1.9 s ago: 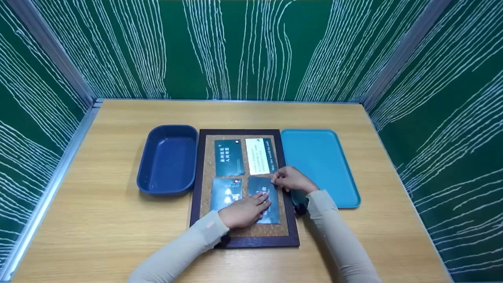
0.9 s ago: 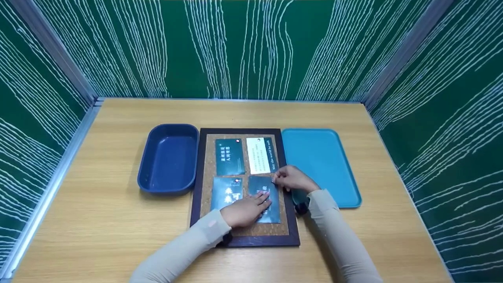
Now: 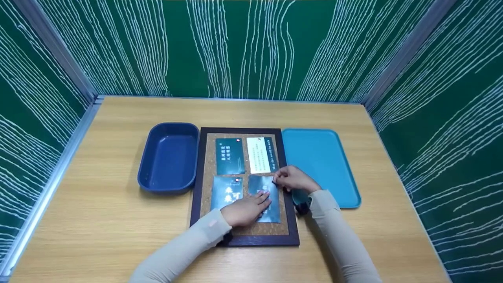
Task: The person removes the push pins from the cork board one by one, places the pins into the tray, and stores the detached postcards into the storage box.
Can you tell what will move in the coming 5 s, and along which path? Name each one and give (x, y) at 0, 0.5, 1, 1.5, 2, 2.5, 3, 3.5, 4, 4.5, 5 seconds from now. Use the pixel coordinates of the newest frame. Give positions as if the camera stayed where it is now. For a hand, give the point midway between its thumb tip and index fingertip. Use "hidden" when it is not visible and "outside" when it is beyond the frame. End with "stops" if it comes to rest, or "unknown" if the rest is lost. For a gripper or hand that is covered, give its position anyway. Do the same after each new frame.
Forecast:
small push pin: (273, 181) (274, 181) (274, 180) (276, 177) (283, 172) (291, 165) (301, 160) (307, 159) (312, 158) stops
right hand: (285, 180) (285, 180) (286, 179) (288, 176) (295, 170) (303, 165) (312, 159) (319, 157) (324, 156) (327, 156) (329, 157)

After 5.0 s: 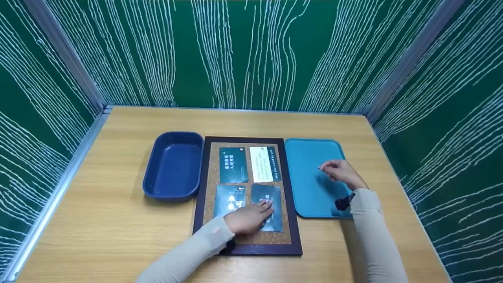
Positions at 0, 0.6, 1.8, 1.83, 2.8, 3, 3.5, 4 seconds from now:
right hand: (331, 167) (330, 171) (328, 173) (328, 173) (330, 167) (326, 168) (309, 172) (297, 185)

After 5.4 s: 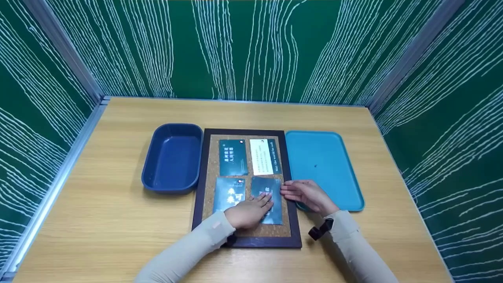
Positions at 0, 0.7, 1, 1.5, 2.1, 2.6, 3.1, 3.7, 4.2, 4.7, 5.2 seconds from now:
left hand: (277, 204) (279, 204) (279, 204) (279, 204) (280, 205) (280, 204) (280, 205) (281, 207) (275, 185) (240, 156) (193, 143)
right hand: (296, 182) (295, 182) (296, 182) (296, 182) (295, 181) (291, 183) (290, 189) stops

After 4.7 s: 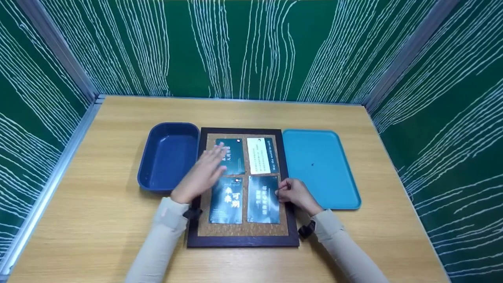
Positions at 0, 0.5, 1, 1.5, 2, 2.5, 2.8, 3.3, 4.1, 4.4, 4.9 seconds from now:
teal postcard with white lettering: (263, 199) (263, 199) (264, 199) (263, 199) (263, 199) (264, 198) (264, 198) (264, 195) (252, 173) (241, 164) (220, 153)
left hand: (237, 155) (189, 142) (150, 141) (147, 149) (154, 154) stops
right hand: (287, 189) (287, 190) (287, 190) (288, 190) (287, 190) (288, 190) (288, 189) (287, 184) (277, 162) (267, 154) (247, 142)

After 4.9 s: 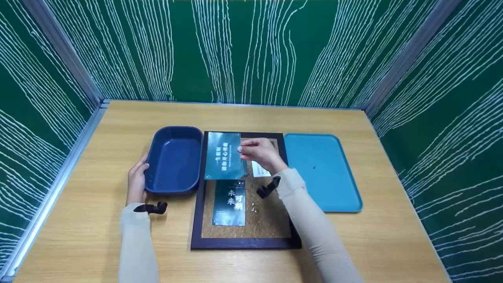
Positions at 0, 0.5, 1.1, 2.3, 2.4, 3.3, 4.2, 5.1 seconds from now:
teal postcard with white lettering: (223, 156) (203, 151) (185, 156) (176, 163) (176, 163) (178, 166) stops
left hand: (158, 158) (159, 158) (159, 158) (158, 157) (159, 157) (159, 157) (158, 157) (151, 148)
right hand: (250, 145) (230, 141) (212, 146) (201, 153) stops

